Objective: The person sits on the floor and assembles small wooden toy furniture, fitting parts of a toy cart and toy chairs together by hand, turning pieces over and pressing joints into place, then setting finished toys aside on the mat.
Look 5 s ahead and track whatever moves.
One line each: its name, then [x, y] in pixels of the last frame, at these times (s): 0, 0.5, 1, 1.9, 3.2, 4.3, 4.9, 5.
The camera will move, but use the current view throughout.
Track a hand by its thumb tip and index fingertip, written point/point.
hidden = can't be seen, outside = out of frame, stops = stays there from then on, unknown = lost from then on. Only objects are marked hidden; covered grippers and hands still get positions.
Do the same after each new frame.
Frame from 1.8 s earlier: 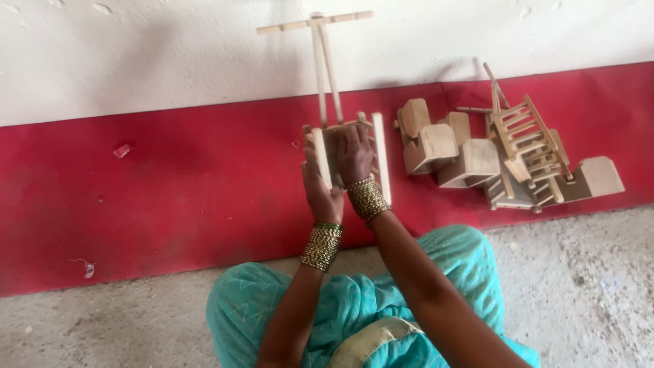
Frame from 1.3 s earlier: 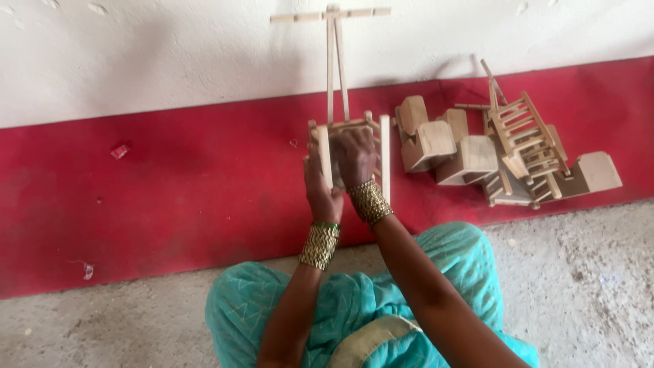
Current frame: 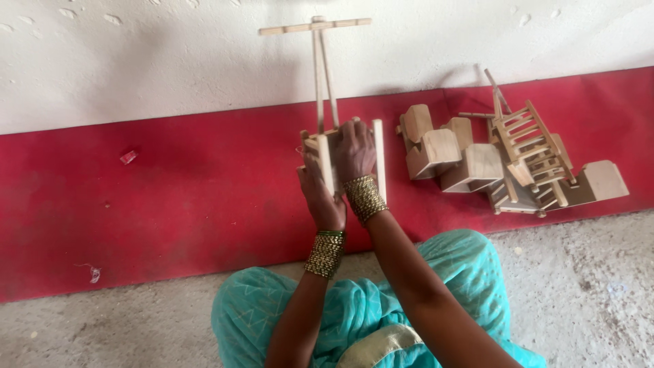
wooden toy cart with slatted sides and T-shaped pole: [336, 142] [326, 139] [336, 136] [360, 149] [362, 149] [347, 144] stops
left hand: [335, 187]/[309, 156] [329, 179]/[294, 155] [323, 175]/[300, 148] [330, 185]/[328, 153] [333, 187]/[328, 152] [324, 185]/[316, 149] [334, 176]/[315, 152] [325, 173]/[312, 149]
right hand: [337, 126]/[342, 133] [330, 137]/[333, 142] [330, 154]/[329, 161] [391, 49]/[381, 65] [374, 41]/[370, 40] [357, 118]/[354, 126] [339, 133]/[336, 136] [341, 134]/[336, 139]

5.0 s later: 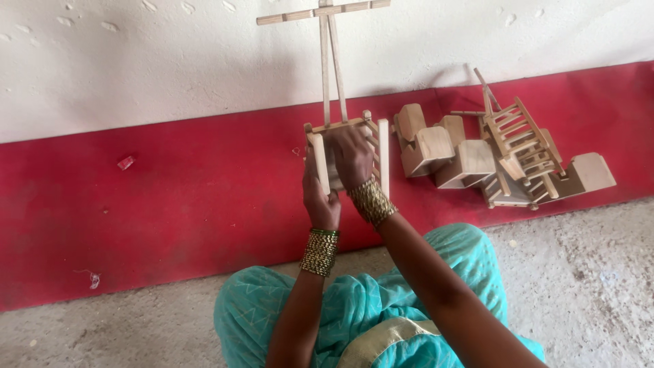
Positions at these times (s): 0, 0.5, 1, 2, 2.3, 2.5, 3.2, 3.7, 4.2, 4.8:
wooden toy cart with slatted sides and T-shaped pole: [339, 140] [350, 144] [308, 153] [403, 168] [429, 161] [443, 167] [467, 179] [460, 180] [459, 184] [439, 183]
left hand: [321, 173]/[308, 150] [329, 178]/[318, 152] [300, 179]/[289, 172] [379, 184]/[372, 175] [406, 178]/[413, 158] [429, 180]/[438, 161] [491, 213]/[502, 195] [651, 237]/outside [468, 244]/[447, 178] [450, 215]/[446, 186]
right hand: [335, 135]/[330, 140] [337, 134]/[338, 136] [352, 210]/[348, 212] [442, 179]/[441, 175] [449, 186]/[451, 177] [471, 185]/[453, 175] [474, 190]/[444, 181] [483, 176]/[458, 172] [474, 178]/[453, 181] [455, 175]/[441, 184]

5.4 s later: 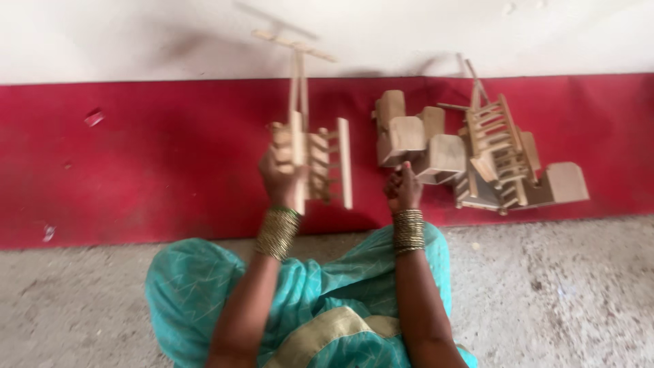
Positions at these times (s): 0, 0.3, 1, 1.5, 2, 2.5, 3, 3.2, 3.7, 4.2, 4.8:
wooden toy cart with slatted sides and T-shaped pole: [309, 151] [217, 148] [150, 169] stops
wooden toy tractor with cab: [400, 130] [400, 130] [400, 130] [400, 130] [399, 131] [330, 162] [323, 153] stops
left hand: [305, 167]/[291, 151] [218, 140]/[212, 138] [179, 162]/[156, 179] [377, 146]/[361, 129] [398, 131]/[391, 136] [310, 154]/[315, 163] [311, 152]/[322, 149] [306, 151]/[322, 152] [305, 152]/[322, 157] [302, 151]/[318, 152] [307, 153]/[323, 156]
right hand: [407, 162]/[400, 172] [396, 163]/[387, 162] [404, 171]/[403, 166] [408, 172]/[406, 158] [415, 173]/[418, 160] [360, 165]/[362, 159] [314, 176]/[313, 168] [314, 161]/[314, 155] [313, 155]/[313, 152] [311, 158]/[303, 153] [313, 175]/[305, 177]

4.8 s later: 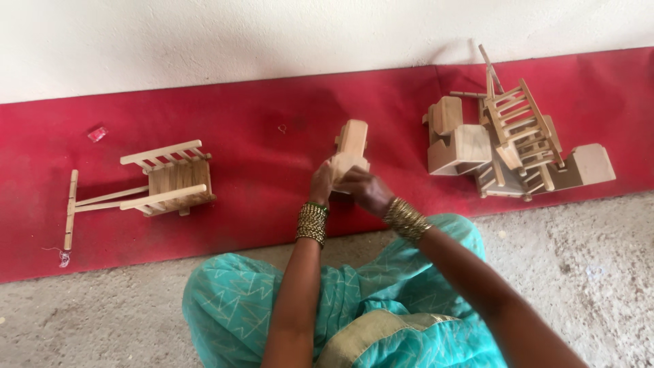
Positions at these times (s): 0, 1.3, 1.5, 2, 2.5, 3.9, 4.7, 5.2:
wooden toy tractor with cab: [348, 154] [346, 157] [341, 161] [336, 163] stops
left hand: [326, 154]/[341, 155] [325, 152]/[333, 164] [316, 155]/[326, 157] [302, 174]/[314, 170] [289, 176]/[304, 175] [296, 162]/[312, 176] [322, 162]/[297, 169] [328, 170]/[306, 172]
right hand: [338, 176]/[330, 179] [339, 178]/[334, 178] [376, 168]/[373, 163] [341, 173]/[335, 172] [327, 195]/[326, 171] [319, 199]/[336, 170] [335, 195]/[350, 172] [348, 171]/[347, 167]

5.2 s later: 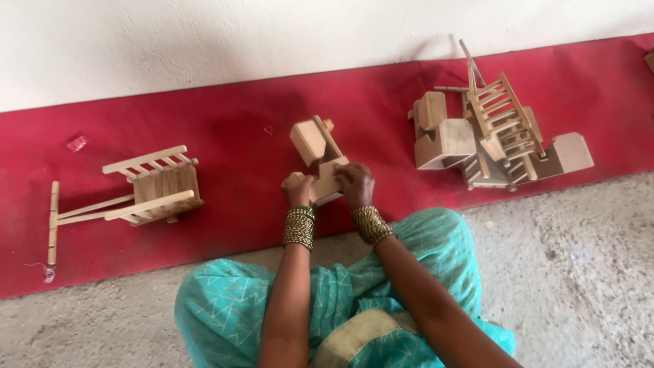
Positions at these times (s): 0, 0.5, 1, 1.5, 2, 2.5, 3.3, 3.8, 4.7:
wooden toy tractor with cab: [321, 162] [321, 134] [308, 140] [307, 142] [308, 143] [316, 156] [320, 151] [314, 160] [314, 147]
left hand: [317, 170]/[294, 172] [311, 148]/[294, 113] [320, 152]/[282, 109] [307, 156]/[281, 106] [314, 156]/[287, 115] [326, 183]/[321, 157] [323, 142]/[307, 131] [291, 148]/[292, 156] [275, 138]/[286, 141]
right hand: [336, 170]/[335, 166] [357, 101]/[354, 98] [320, 135]/[307, 126] [329, 125]/[320, 121] [307, 132]/[302, 123] [318, 138]/[317, 140] [339, 129]/[332, 131] [341, 121]/[338, 127] [287, 158]/[280, 128]

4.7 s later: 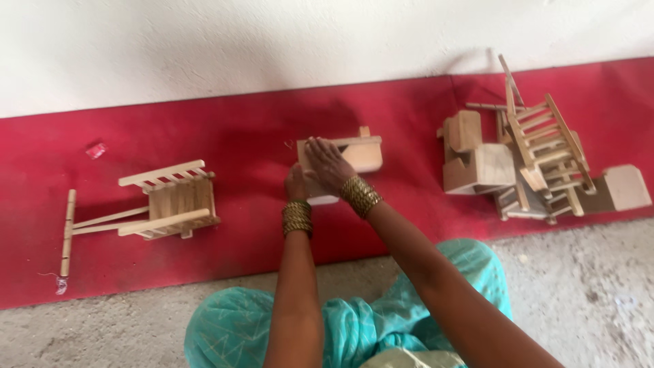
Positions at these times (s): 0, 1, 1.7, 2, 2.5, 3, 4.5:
right hand: [307, 173]/[301, 142] [303, 162]/[299, 148] [304, 144]/[299, 144] [378, 130]/[376, 133] [371, 128]/[369, 134] [359, 130]/[353, 134] [349, 142]/[344, 147]

